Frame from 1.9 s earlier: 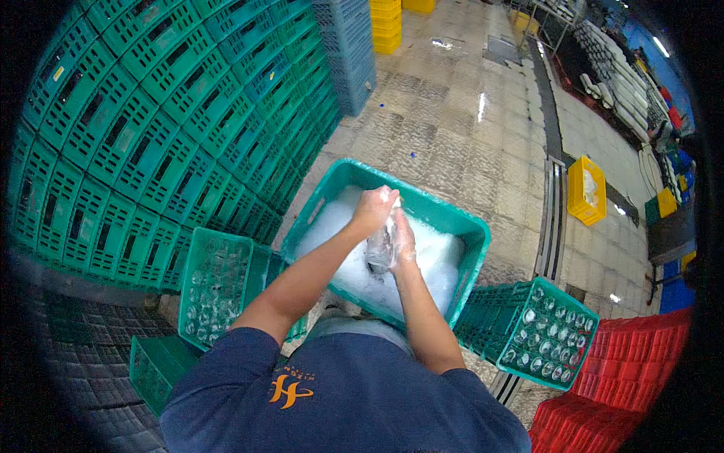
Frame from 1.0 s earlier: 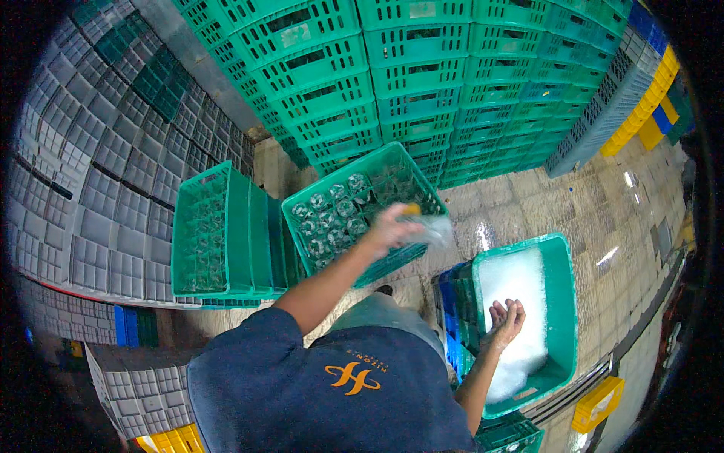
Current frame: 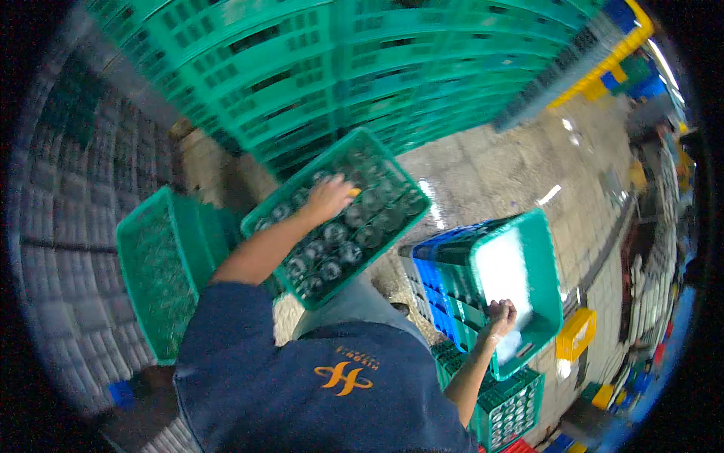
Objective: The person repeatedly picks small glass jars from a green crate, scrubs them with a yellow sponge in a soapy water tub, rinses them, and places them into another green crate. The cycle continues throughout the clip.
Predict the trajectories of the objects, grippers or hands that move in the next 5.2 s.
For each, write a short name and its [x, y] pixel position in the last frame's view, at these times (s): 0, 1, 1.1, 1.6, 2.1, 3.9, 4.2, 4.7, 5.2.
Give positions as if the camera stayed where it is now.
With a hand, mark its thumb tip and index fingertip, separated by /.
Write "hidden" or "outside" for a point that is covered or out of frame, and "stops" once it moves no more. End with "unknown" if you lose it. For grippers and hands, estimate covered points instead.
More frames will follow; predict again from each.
yellow and green sponge: [353, 193] [386, 210] [436, 249] [514, 263] [538, 301] hidden [516, 295] [494, 299] [559, 300]
clear drinking glass: [367, 219] [411, 230] [452, 251] [522, 320] [528, 316] [550, 290] [515, 306] [535, 340] [550, 301]
left hand: [348, 202]/[348, 190] [390, 232]/[390, 218] [440, 266]/[444, 252] [513, 271]/[512, 271] [532, 308]/[534, 301] [533, 312]/[550, 300] [538, 282]/[529, 285] [496, 301]/[496, 296] [559, 298]/[561, 288]
right hand: [506, 303]/[507, 301] [419, 265]/[447, 234] [433, 267]/[464, 235] [535, 313]/[530, 311] [543, 312]/[533, 313] [564, 281]/[560, 278] [511, 303]/[512, 299] [540, 337]/[540, 331] [557, 297]/[550, 282]

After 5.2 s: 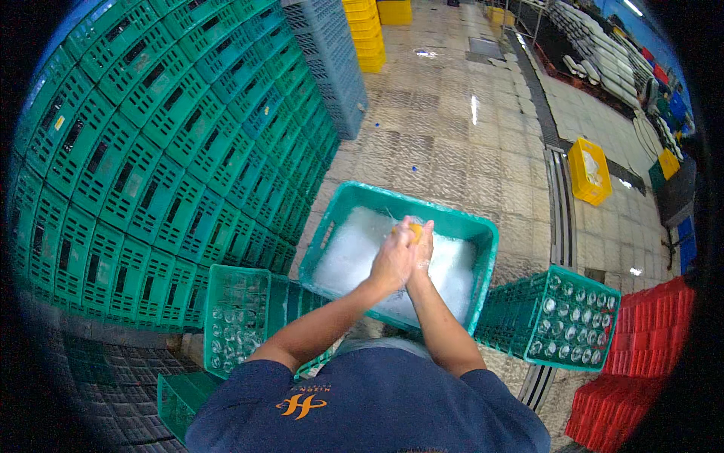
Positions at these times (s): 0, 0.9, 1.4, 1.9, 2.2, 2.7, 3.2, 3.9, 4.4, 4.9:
yellow and green sponge: [415, 231] [418, 254] [287, 275] [234, 313] [254, 314] [265, 316] [264, 289] hidden hidden [398, 258]
clear drinking glass: [412, 240] [423, 259] [298, 277] [236, 319] hidden hidden hidden hidden hidden hidden
clear drinking glass: hidden hidden hidden [261, 321] [264, 315] [269, 302] [276, 285] [445, 281] [401, 257] [401, 245]
left hand: [409, 231]/[404, 221] [415, 262]/[417, 257] [293, 282]/[290, 268] [244, 321]/[236, 313] [258, 321]/[254, 311] [262, 324]/[262, 320] [274, 299]/[269, 284] [416, 277]/[416, 275] [410, 264]/[402, 257] [397, 274]/[408, 250]
right hand: [429, 223]/[406, 222] [426, 242]/[426, 246] [335, 268]/[342, 253] [361, 282]/[369, 275] [352, 293]/[357, 292] [283, 317]/[287, 306] [277, 311]/[277, 268] [447, 270]/[468, 263] [388, 273]/[400, 243] [410, 228]/[413, 222]

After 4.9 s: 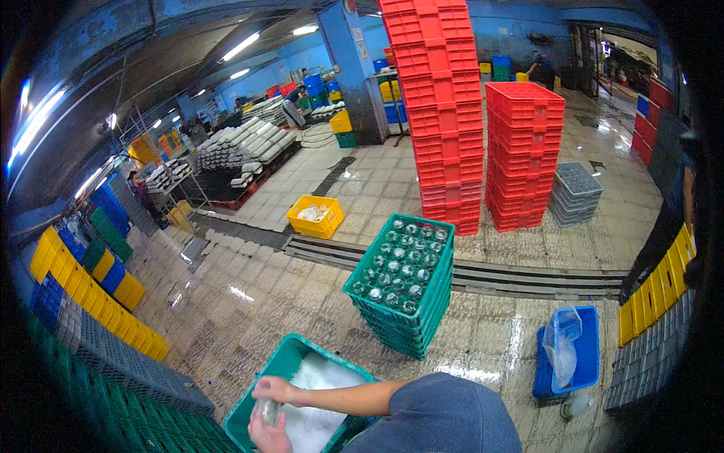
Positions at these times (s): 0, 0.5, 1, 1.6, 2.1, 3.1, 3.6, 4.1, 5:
yellow and green sponge: [269, 412] hidden hidden [327, 410] [261, 393] outside hidden hidden hidden
clear drinking glass: [269, 408] [270, 429] [277, 434] [313, 381] [281, 397] [283, 439] outside outside hidden
left hand: [280, 417]/[268, 404] [295, 443]/[274, 423] [236, 418]/[243, 418] [328, 412]/[325, 410] [269, 395]/[256, 396] [255, 438]/[258, 437] unknown
right hand: [256, 396]/[256, 393] [251, 408]/[257, 408] [281, 448]/[272, 432] [305, 358]/[301, 370] [270, 384]/[264, 398] [292, 441]/[287, 445] outside outside outside

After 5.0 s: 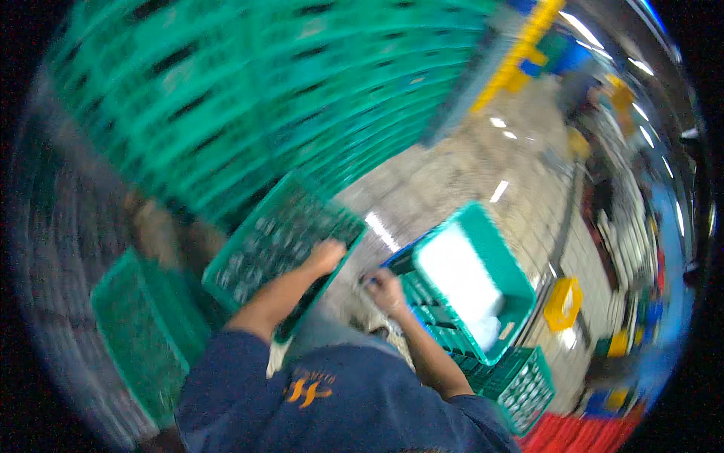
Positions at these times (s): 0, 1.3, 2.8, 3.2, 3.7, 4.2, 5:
yellow and green sponge: hidden [478, 297] [503, 272] [529, 269] [507, 265] [487, 260] [309, 235]
clear drinking glass: hidden [499, 320] [498, 273] [508, 279] [493, 266] [489, 274] [325, 246]
left hand: [338, 255]/[338, 254] [474, 309]/[476, 302] [514, 262]/[509, 259] [530, 272]/[531, 260] [516, 248]/[509, 246] [494, 274]/[491, 263] [322, 248]/[313, 231]
right hand: [364, 286]/[367, 276] [516, 315]/[512, 316] [507, 265]/[502, 261] [516, 270]/[510, 261] [515, 261]/[497, 253] [502, 272]/[495, 270] [460, 280]/[462, 277]

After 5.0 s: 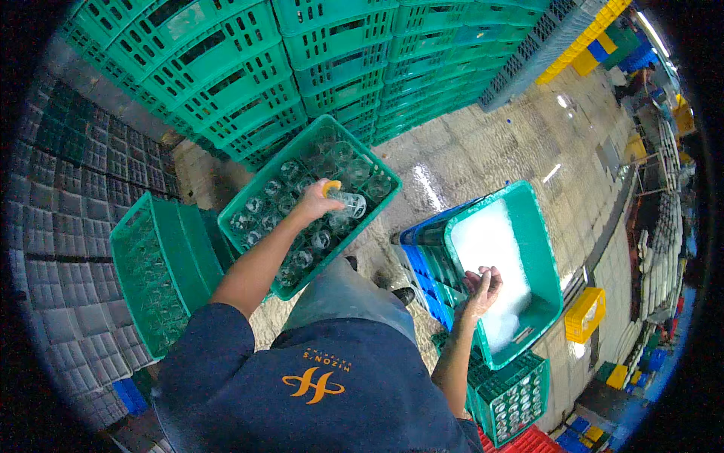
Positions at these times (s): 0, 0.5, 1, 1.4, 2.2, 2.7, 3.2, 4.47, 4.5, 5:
yellow and green sponge: [331, 188] [350, 195] [349, 182] [425, 208] [509, 287] [549, 256] [555, 280] [537, 273] [530, 275] [492, 278]
clear drinking glass: hidden hidden hidden [425, 219] [505, 317] [524, 269] [539, 282] [535, 275] [530, 279] [490, 288]
left hand: [344, 205]/[337, 184] [343, 195]/[343, 188] [338, 186]/[338, 180] [431, 230]/[429, 216] [500, 295]/[505, 290] [548, 257]/[546, 256] [558, 283]/[551, 276] [540, 277]/[539, 270] [537, 272]/[533, 267] [503, 277]/[496, 269]
right hand: [488, 272]/[492, 268] [487, 289]/[491, 284] [450, 240]/[457, 235] [413, 234]/[448, 201] [521, 307]/[515, 299] [552, 273]/[539, 255] [542, 281]/[535, 273] [548, 277]/[542, 274] [543, 281]/[536, 277] [513, 309]/[506, 308]

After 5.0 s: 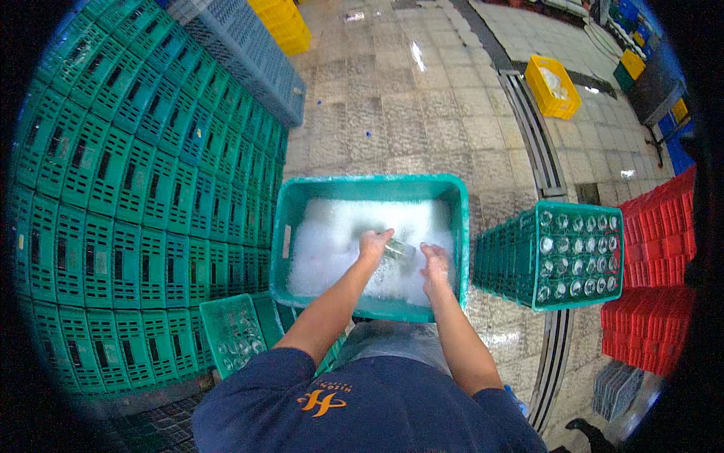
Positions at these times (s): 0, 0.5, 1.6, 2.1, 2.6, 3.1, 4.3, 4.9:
yellow and green sponge: [387, 242] [375, 225] [362, 207] [342, 230] [321, 254] [226, 341] [237, 324] [240, 312]
clear drinking glass: [397, 248] [377, 224] [374, 226] [361, 245] [333, 244] [237, 334] hidden hidden
left hand: [391, 231]/[385, 230] [385, 241]/[380, 216] [382, 216]/[373, 214] [365, 208]/[360, 208] [332, 258]/[316, 243] [233, 335]/[229, 333] [233, 328]/[231, 324] [248, 309]/[243, 298]
right hand: [423, 242]/[429, 241] [383, 200]/[382, 199] [394, 208]/[374, 204] [370, 208]/[363, 211] [335, 228]/[331, 233] [323, 281]/[332, 274] [284, 310]/[287, 304] [264, 330]/[255, 287]

